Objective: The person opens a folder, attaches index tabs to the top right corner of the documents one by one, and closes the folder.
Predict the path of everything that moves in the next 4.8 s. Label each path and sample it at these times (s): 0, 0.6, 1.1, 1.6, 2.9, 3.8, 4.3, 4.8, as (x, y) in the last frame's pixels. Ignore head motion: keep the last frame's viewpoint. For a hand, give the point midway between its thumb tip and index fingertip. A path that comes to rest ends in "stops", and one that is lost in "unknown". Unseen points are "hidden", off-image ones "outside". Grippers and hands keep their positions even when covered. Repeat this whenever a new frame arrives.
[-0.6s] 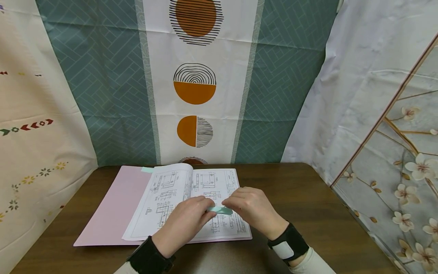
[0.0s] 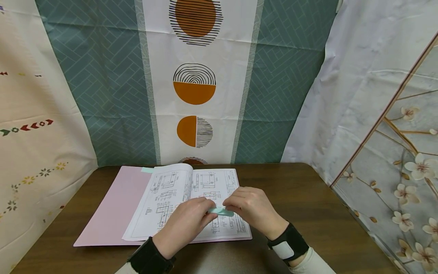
pad of mint-green index tabs: (222, 212) (223, 214) (221, 218) (219, 224) (221, 252) stops
single mint-green index tab: (217, 209) (217, 210) (219, 207) (226, 202) (229, 201) (234, 196) (238, 182) (235, 175)
left hand: (214, 216) (215, 218) (215, 220) (213, 229) (213, 256) (202, 226) stops
right hand: (223, 208) (222, 208) (222, 206) (230, 203) (233, 202) (239, 198) (239, 183) (236, 174)

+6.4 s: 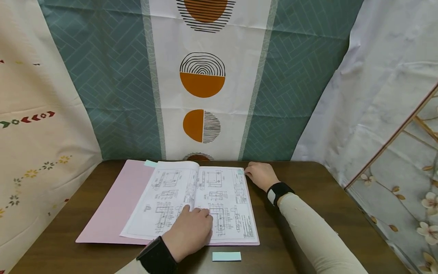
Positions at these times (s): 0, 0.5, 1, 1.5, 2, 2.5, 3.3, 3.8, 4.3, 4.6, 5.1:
left hand: (208, 227) (228, 196) (239, 184) (243, 183) (238, 179) (240, 183) (236, 180) (228, 198) (222, 229) (222, 238) (219, 240)
right hand: (245, 174) (245, 176) (245, 175) (245, 175) (245, 176) (245, 176) (245, 176) (246, 177) (248, 185) (248, 198) (250, 218)

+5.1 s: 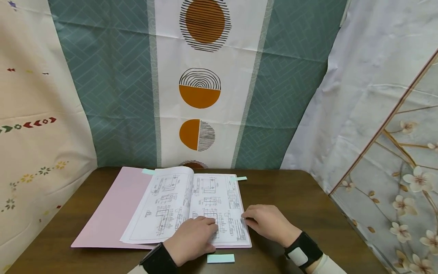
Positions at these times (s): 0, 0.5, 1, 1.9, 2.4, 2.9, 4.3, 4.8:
single mint-green index tab: (239, 178) (239, 178) (239, 178) (239, 178) (239, 178) (241, 178) (198, 143) (172, 149)
technical drawing page: (217, 205) (217, 205) (217, 205) (225, 205) (224, 205) (225, 199) (197, 193) (187, 192)
left hand: (214, 242) (215, 243) (216, 241) (213, 236) (217, 234) (211, 225) (173, 197) (162, 215)
right hand: (243, 221) (244, 230) (247, 236) (247, 233) (246, 233) (247, 233) (233, 233) (235, 233)

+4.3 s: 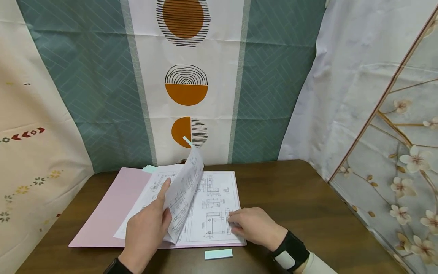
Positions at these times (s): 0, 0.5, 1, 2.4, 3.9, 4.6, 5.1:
single mint-green index tab: (188, 142) (162, 149) (151, 169) (146, 172) stops
technical drawing page: (183, 192) (174, 191) (169, 198) (159, 202) stops
left hand: (164, 198) (156, 215) (153, 225) (194, 221) (202, 222) (209, 252) (209, 260)

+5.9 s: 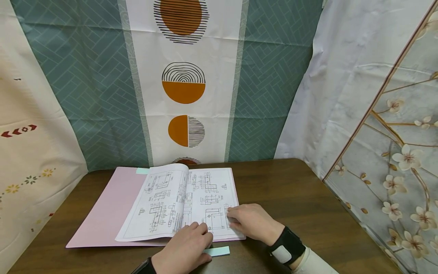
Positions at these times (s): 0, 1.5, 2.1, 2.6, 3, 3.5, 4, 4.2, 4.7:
pad of mint-green index tabs: (217, 252) (218, 243) (212, 220) (209, 215) (211, 217) (211, 218) stops
left hand: (206, 258) (209, 246) (201, 225) (200, 219) (202, 221) (203, 222) stops
right hand: (227, 223) (227, 224) (226, 215) (213, 216) (213, 220) stops

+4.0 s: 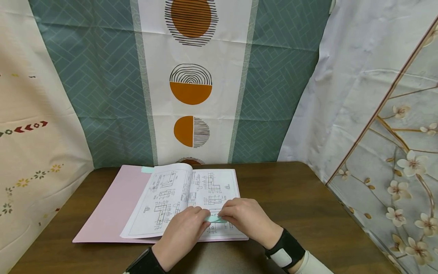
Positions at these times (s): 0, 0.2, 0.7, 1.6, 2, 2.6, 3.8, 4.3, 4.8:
pad of mint-green index tabs: (216, 220) (216, 220) (217, 220) (218, 225) (219, 227) (219, 230) (219, 235) (220, 246) (220, 249)
single mint-green index tab: (214, 218) (214, 218) (215, 218) (217, 219) (217, 220) (218, 220) (223, 208) stops
left hand: (207, 223) (208, 223) (208, 224) (210, 229) (210, 231) (209, 234) (209, 238) (211, 248) (210, 252)
right hand: (219, 219) (219, 220) (219, 220) (220, 219) (220, 218) (221, 217) (228, 208) (227, 208) unknown

